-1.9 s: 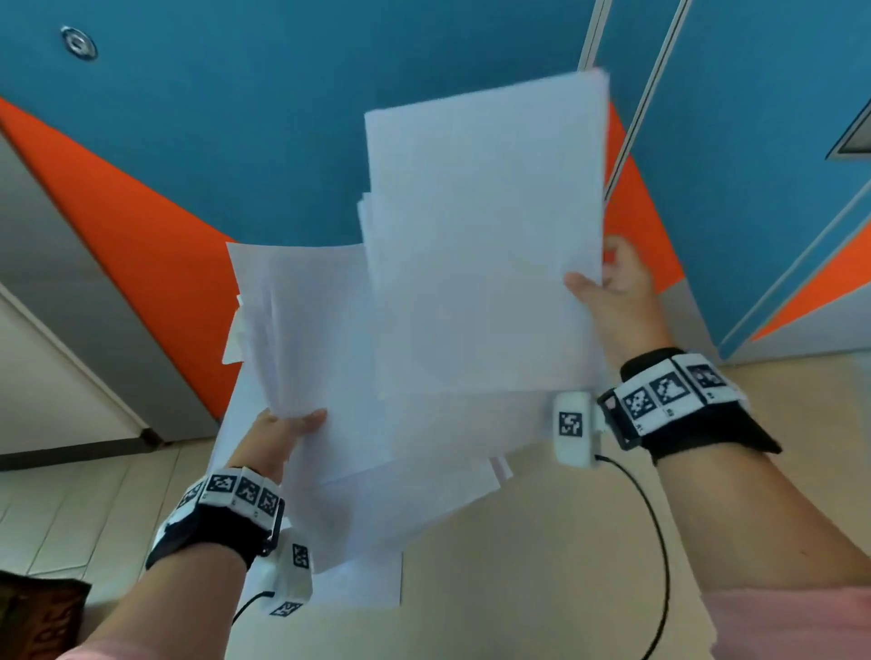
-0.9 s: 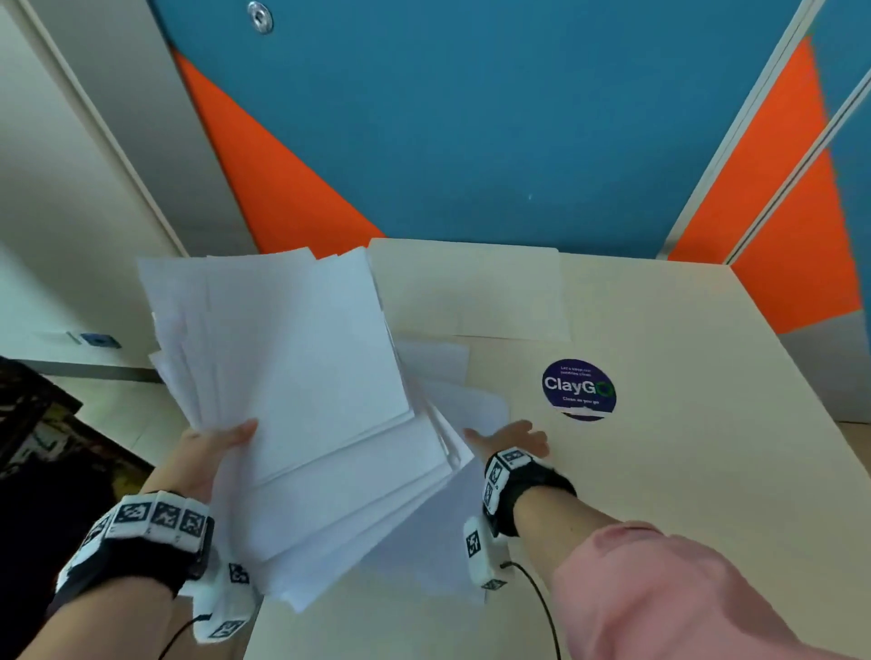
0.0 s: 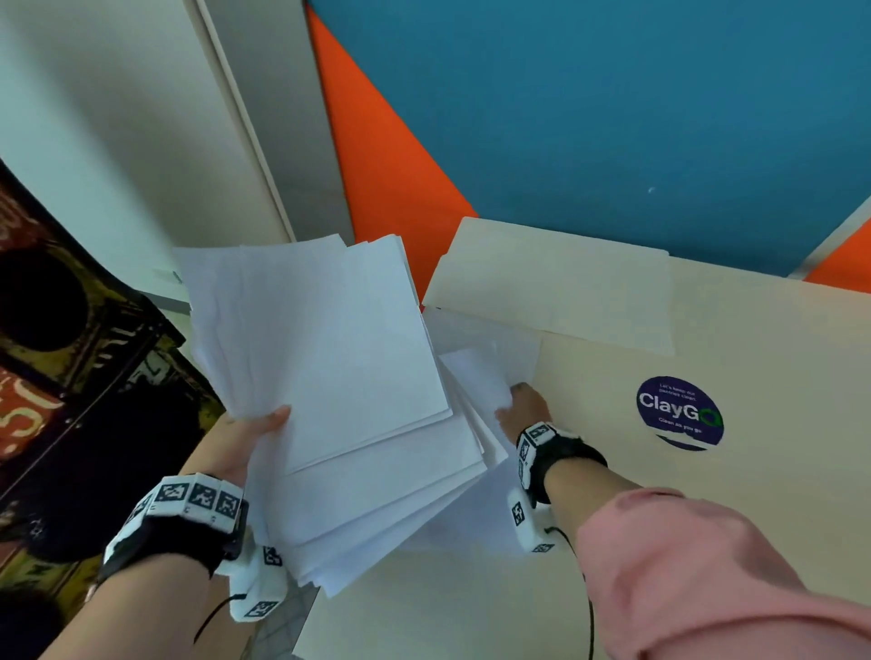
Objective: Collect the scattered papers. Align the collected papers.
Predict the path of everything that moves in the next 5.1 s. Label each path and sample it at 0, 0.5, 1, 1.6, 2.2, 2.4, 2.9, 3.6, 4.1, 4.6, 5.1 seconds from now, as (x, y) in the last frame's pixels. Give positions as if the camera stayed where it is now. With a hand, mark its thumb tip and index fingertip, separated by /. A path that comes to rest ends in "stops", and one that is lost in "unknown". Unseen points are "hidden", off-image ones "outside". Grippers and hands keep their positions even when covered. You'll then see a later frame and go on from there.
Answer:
stack of white papers: (340, 397) (356, 404) (367, 407) (479, 383) (716, 464) (744, 418) (806, 258) (760, 354) (752, 317) (712, 296) (801, 379)
loose white paper sheets: (483, 442) (512, 480) (517, 489) outside hidden hidden hidden hidden hidden hidden hidden
left hand: (291, 410)/(293, 404) (311, 410)/(306, 405) (322, 411)/(311, 407) (445, 370)/(441, 358) (619, 362)/(656, 401) (718, 422)/(661, 406) (732, 359)/(726, 336) (713, 388)/(675, 338) (688, 358)/(682, 324) (626, 338)/(626, 324) (621, 302)/(575, 275)
right hand: (501, 412)/(507, 406) (531, 429)/(568, 414) (552, 442)/(564, 434) (781, 289)/(781, 261) (794, 436)/(776, 414) (831, 421)/(851, 382) (870, 396)/outside (818, 427)/(844, 403) (818, 390)/(835, 372) outside/(833, 448) outside

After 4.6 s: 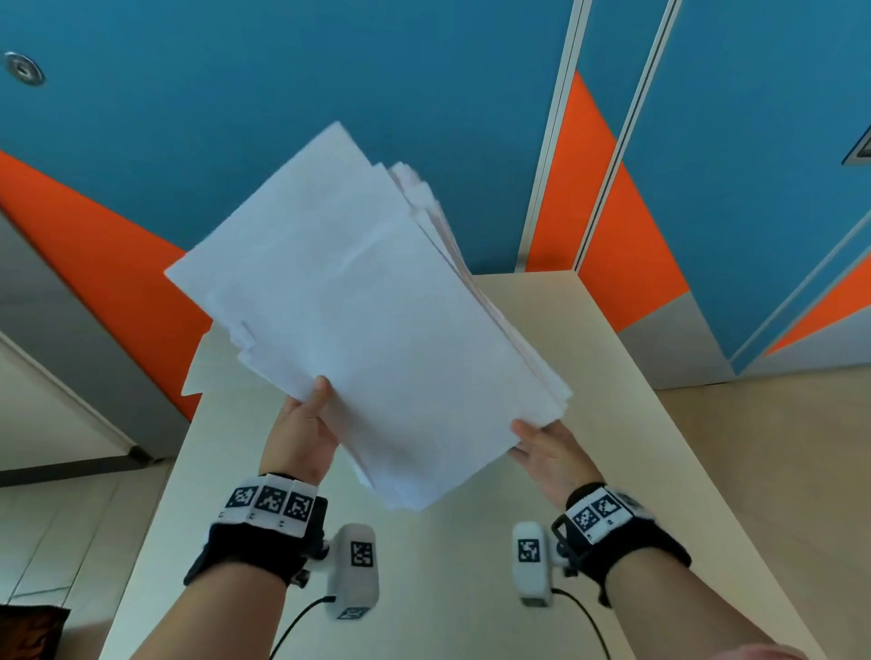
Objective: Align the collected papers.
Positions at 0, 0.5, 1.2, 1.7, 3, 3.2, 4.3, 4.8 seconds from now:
stack of white papers: (374, 324) (437, 375) (440, 407) (411, 410) (407, 408) (388, 377) (396, 370) (403, 393)
left hand: (323, 380)/(332, 364) (260, 361)/(261, 337) (333, 401)/(337, 368) (318, 427)/(320, 399) (337, 395)/(327, 372) (299, 367)/(293, 356) (343, 387)/(338, 342) (352, 397)/(345, 349)
right hand: (502, 426)/(499, 414) (555, 383)/(548, 353) (533, 413)/(521, 386) (502, 407)/(513, 392) (479, 416)/(490, 389) (479, 411)/(485, 405) (456, 385)/(468, 347) (459, 403)/(476, 350)

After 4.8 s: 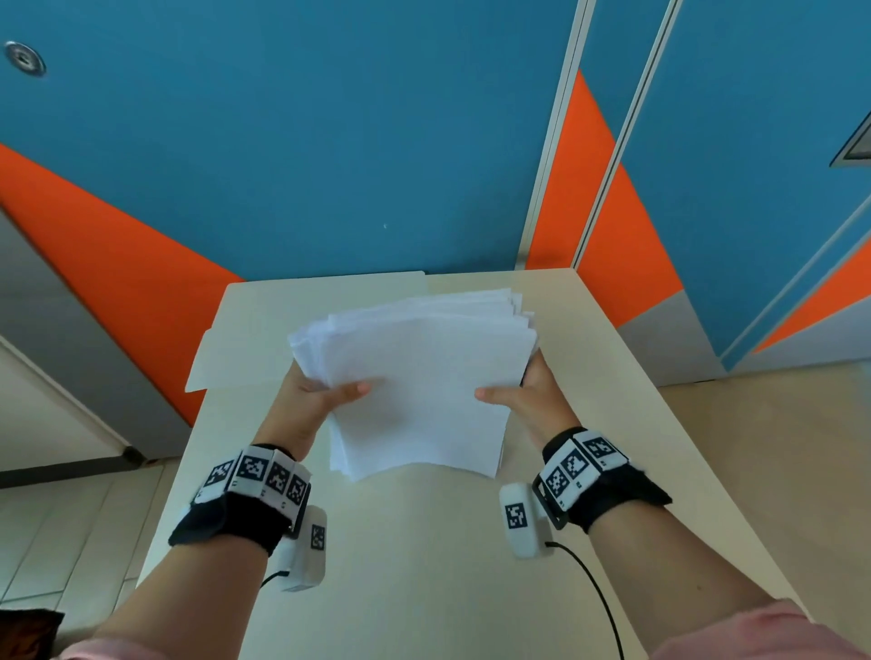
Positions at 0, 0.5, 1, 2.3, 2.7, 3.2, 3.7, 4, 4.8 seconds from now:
stack of white papers: (419, 384) (419, 382) (424, 391) (426, 380) (424, 400) (409, 353) (412, 405) (419, 428) (430, 375)
left hand: (371, 388)/(360, 341) (374, 369)/(355, 333) (320, 314)/(334, 343) (370, 361)/(368, 347) (372, 386)/(366, 380) (319, 392)/(326, 371) (330, 416)/(326, 387) (351, 424)/(348, 402) (330, 439)/(322, 396)
right hand: (474, 394)/(489, 342) (524, 283)/(511, 308) (527, 314)/(526, 326) (477, 368)/(491, 351) (479, 432)/(481, 422) (494, 397)/(490, 388) (496, 408)/(503, 394) (489, 426)/(502, 412) (493, 399)/(482, 374)

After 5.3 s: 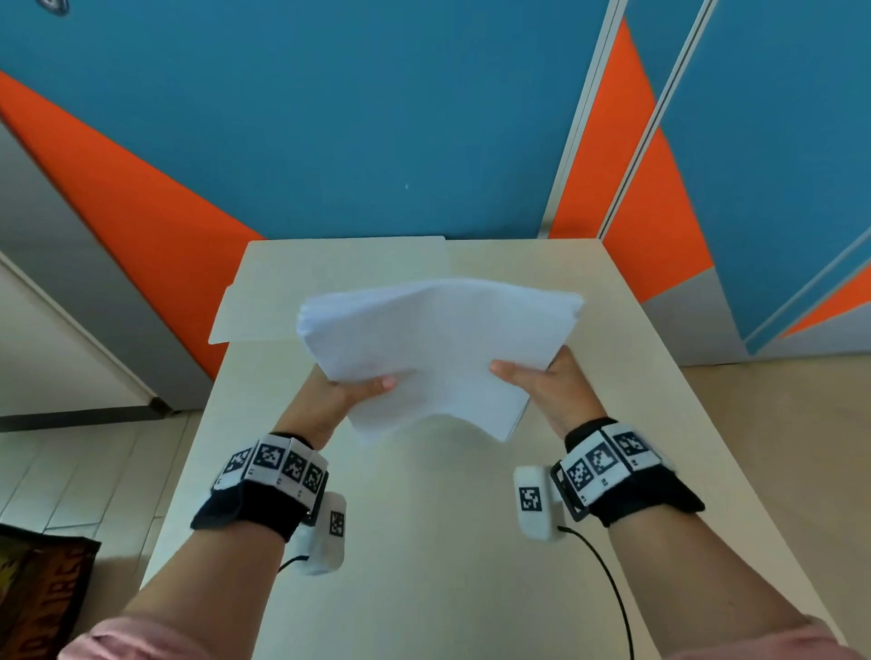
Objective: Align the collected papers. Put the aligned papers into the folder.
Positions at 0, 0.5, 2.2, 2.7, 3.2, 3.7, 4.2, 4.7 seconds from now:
stack of white papers: (438, 354) (446, 383) (412, 325) (465, 386) (493, 439) (445, 438) (450, 444) (506, 487)
cream file folder: (327, 276) (327, 276) (309, 282) (344, 364) (350, 460) (318, 469) (309, 466) (453, 435)
left hand: (403, 389)/(386, 341) (413, 404)/(399, 384) (232, 328)/(229, 332) (247, 440)/(246, 439) (215, 570)/(207, 569) (232, 556)/(219, 569) (220, 509)/(251, 491) (396, 479)/(393, 459)
right hand: (487, 368)/(495, 351) (482, 417)/(492, 397) (446, 341)/(452, 333) (514, 403)/(506, 390) (550, 458)/(533, 435) (495, 453)/(491, 438) (500, 459)/(501, 443) (522, 449)/(505, 425)

